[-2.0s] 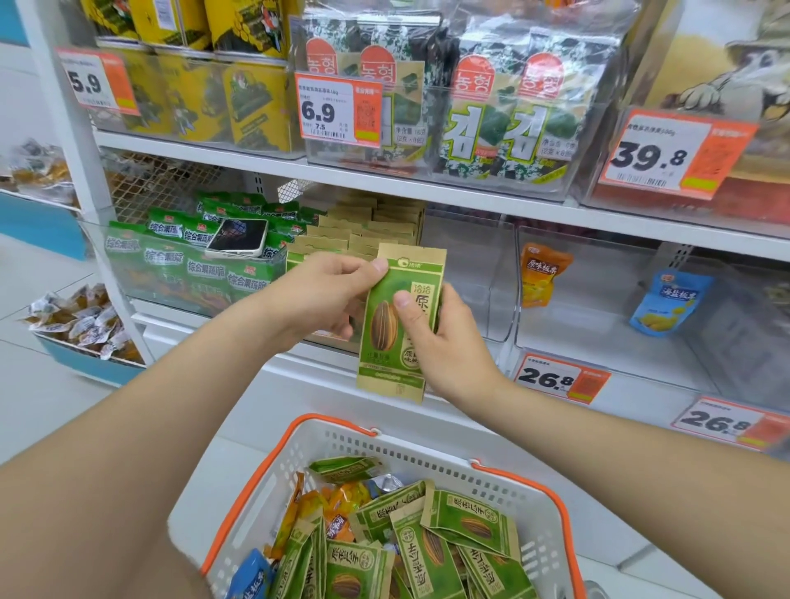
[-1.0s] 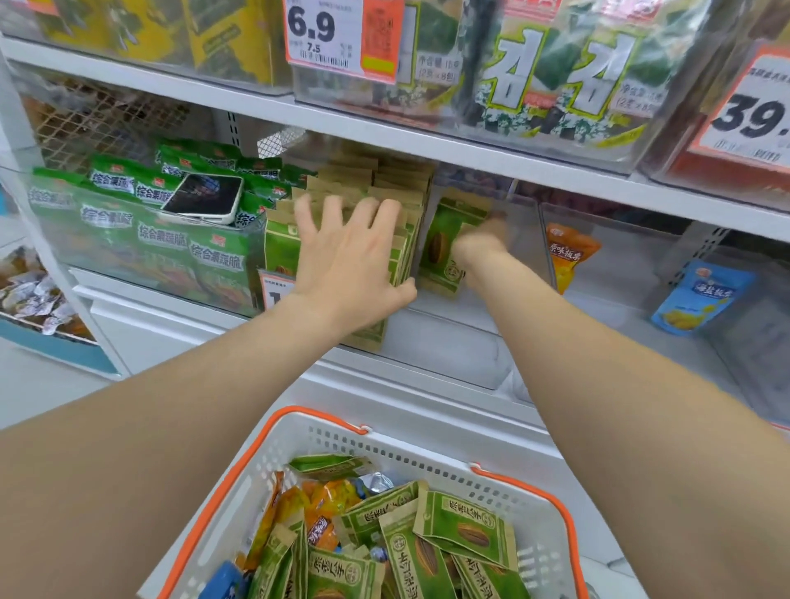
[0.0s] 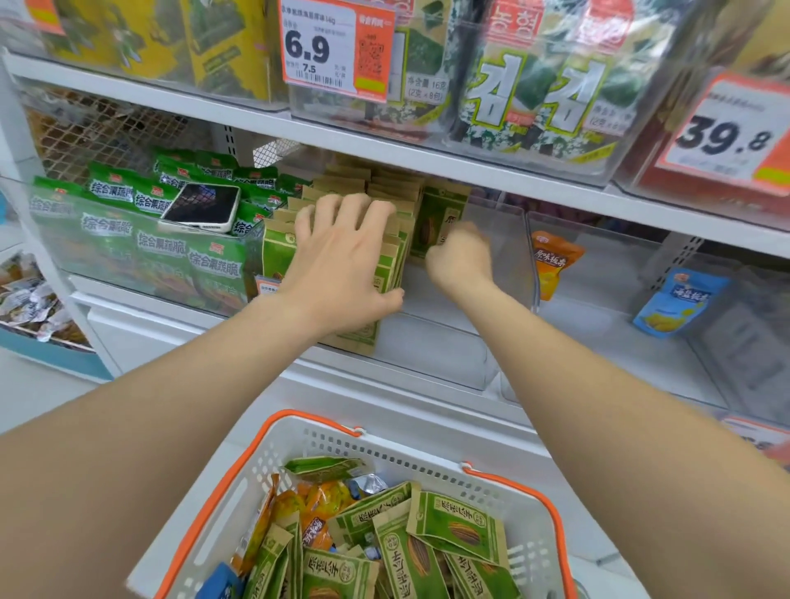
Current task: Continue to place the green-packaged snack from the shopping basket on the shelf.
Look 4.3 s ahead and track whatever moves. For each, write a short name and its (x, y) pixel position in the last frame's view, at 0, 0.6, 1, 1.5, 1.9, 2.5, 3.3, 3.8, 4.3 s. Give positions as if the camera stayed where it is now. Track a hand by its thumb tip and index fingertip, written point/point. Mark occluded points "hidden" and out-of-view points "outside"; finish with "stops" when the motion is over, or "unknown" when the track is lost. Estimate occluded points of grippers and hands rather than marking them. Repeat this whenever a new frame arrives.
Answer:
green sunflower seed packet: (323, 468) (323, 468) (319, 472) (326, 457) (316, 416) (347, 354) (403, 319) (460, 251) (441, 234)
left hand: (400, 297)/(385, 224) (339, 442)/(321, 420) (354, 436)/(344, 420) (310, 394)/(334, 401) (322, 452)/(308, 408) (360, 330)/(387, 325) (383, 262)/(376, 318) (389, 294)/(373, 222) (397, 289)/(372, 218)
right hand: (447, 251)/(448, 247) (389, 431)/(385, 431) (368, 493)/(354, 483) (354, 444)/(333, 431) (376, 374)/(348, 365) (371, 367)/(369, 307) (397, 278)/(427, 265) (464, 225)/(507, 214) (448, 237)/(461, 233)

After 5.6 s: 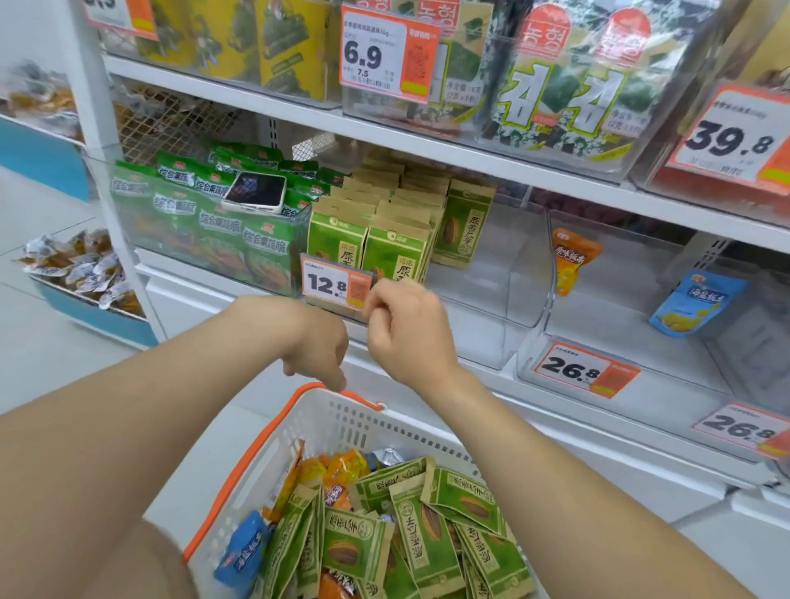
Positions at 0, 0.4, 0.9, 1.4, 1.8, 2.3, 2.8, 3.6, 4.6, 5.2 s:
green sunflower seed packet: (285, 543) (285, 543) (274, 558) (286, 486) (329, 375) (436, 255) (430, 266) (467, 236) (463, 229) (462, 230)
left hand: (344, 385)/(321, 369) (324, 426)/(307, 403) unknown
right hand: (385, 313)/(372, 314) (332, 480)/(327, 488) (322, 506)/(309, 505) (325, 450)/(316, 443) (374, 340)/(364, 324) (467, 193)/(463, 207) (452, 237)/(446, 242) (472, 237)/(507, 225) (469, 255)/(467, 246) (473, 439)/(482, 454)

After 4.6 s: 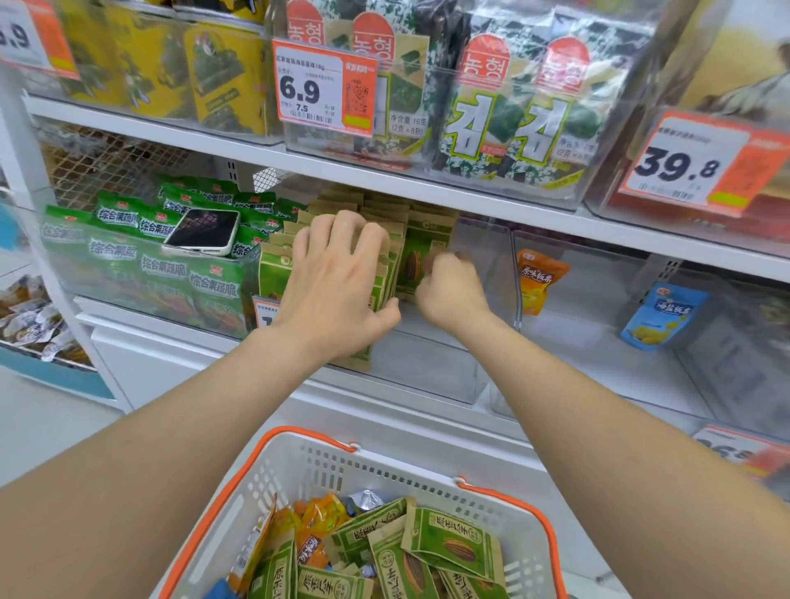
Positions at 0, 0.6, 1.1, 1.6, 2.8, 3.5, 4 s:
green sunflower seed packet: (453, 542) (453, 542) (427, 535) (438, 533) (357, 420) (400, 390) (397, 369)
left hand: (393, 301)/(375, 253) (380, 499)/(354, 482) (389, 504)/(379, 486) (394, 495)/(380, 477) (364, 341)/(368, 356) (363, 303)/(370, 324) (382, 288)/(397, 321)
right hand: (433, 284)/(431, 274) (447, 487)/(457, 505) (449, 582)/(416, 563) (449, 532)/(437, 526) (402, 392)/(415, 377) (382, 390)/(390, 359) (427, 322)/(408, 331)

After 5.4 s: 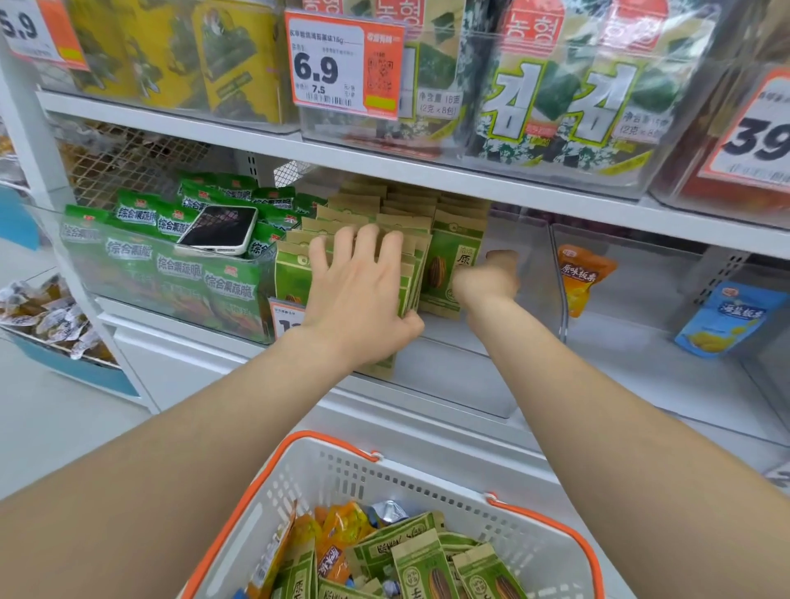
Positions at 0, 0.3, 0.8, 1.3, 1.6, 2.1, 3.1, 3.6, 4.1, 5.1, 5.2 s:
green sunflower seed packet: (489, 577) (489, 577) (489, 577) outside outside outside (425, 364) (457, 269) (459, 285) (460, 278) (460, 278)
left hand: (414, 315)/(391, 246) (414, 320)/(392, 239) (382, 479)/(373, 450) (422, 554)/(415, 528) (427, 547)/(419, 526) (422, 548)/(409, 527) (405, 319)/(426, 323) (397, 290)/(400, 259) (419, 322)/(396, 229) (406, 353)/(388, 357) (404, 393)/(382, 392)
right hand: (463, 276)/(495, 261) (456, 289)/(497, 274) (469, 478)/(467, 490) outside/(486, 596) outside outside (475, 354)/(482, 331) (499, 266)/(494, 262) (484, 275)/(485, 281) (456, 334)/(456, 349) (445, 401)/(455, 416)

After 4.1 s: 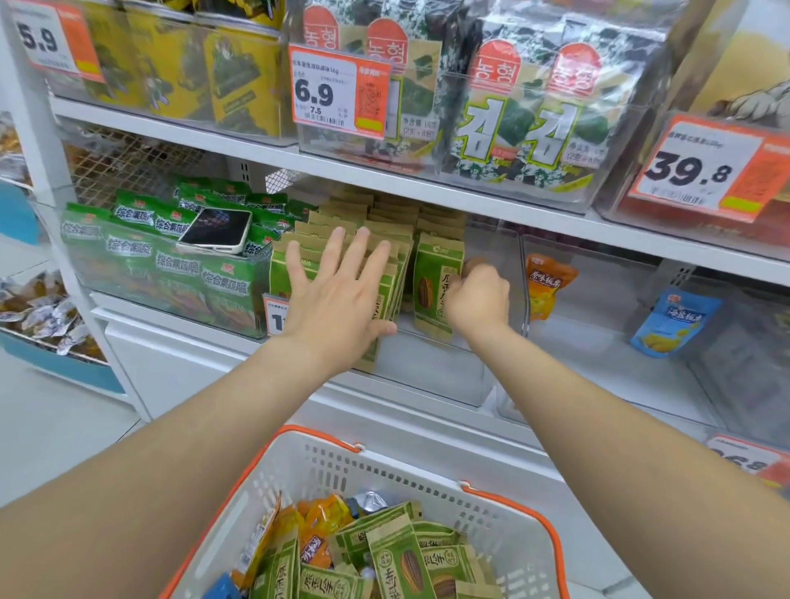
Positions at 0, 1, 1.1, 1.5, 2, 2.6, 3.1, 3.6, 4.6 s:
green sunflower seed packet: (400, 561) (400, 561) (400, 561) (400, 561) (407, 594) (424, 584) (393, 448) (414, 305) (409, 287)
left hand: (400, 317)/(381, 233) (388, 344)/(372, 347) (386, 381)/(365, 380) (364, 491)/(349, 478) (382, 483)/(373, 466) (358, 467)/(364, 466) (394, 390)/(361, 425) (392, 298)/(408, 315) (387, 282)/(403, 275)
right hand: (459, 278)/(460, 283) (432, 327)/(432, 340) (421, 387)/(430, 399) (434, 499)/(429, 504) (420, 597)/(378, 590) outside/(402, 534) (368, 490)/(394, 418) (450, 281)/(436, 290) (430, 300)/(441, 294)

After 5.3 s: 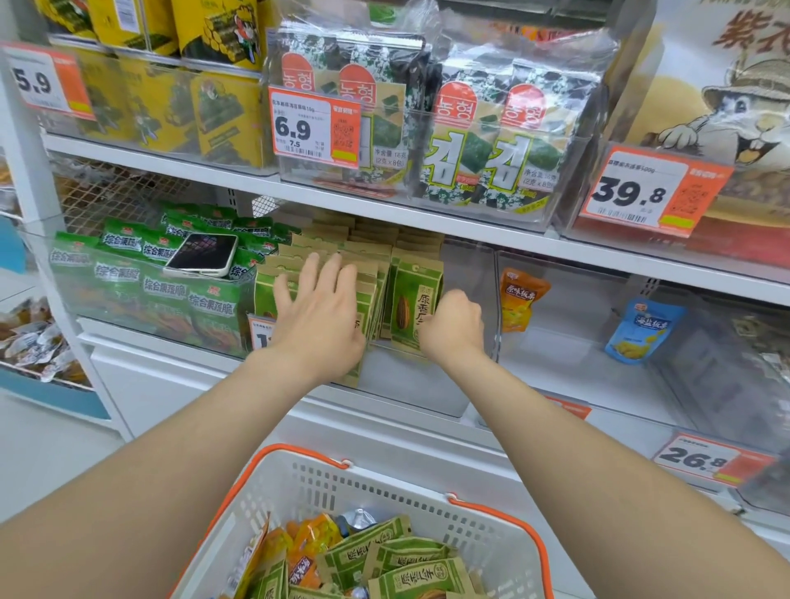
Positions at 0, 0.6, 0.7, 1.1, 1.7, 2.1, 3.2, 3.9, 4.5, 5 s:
green sunflower seed packet: outside outside outside outside outside outside (359, 478) (411, 358) (434, 293) (406, 317)
left hand: (354, 326)/(350, 268) (361, 327)/(354, 272) (360, 332)/(355, 270) (347, 355)/(342, 351) (296, 530)/(302, 482) (313, 544)/(319, 492) (363, 460)/(355, 422) (385, 338)/(400, 354) (345, 333)/(368, 316) (335, 346)/(356, 335)
right hand: (432, 322)/(441, 315) (417, 322)/(427, 317) (418, 322)/(428, 321) (407, 328)/(413, 325) (359, 572)/(355, 558) outside (351, 465)/(375, 433) (428, 354)/(425, 360) (445, 301)/(451, 280) (417, 320)/(425, 319)

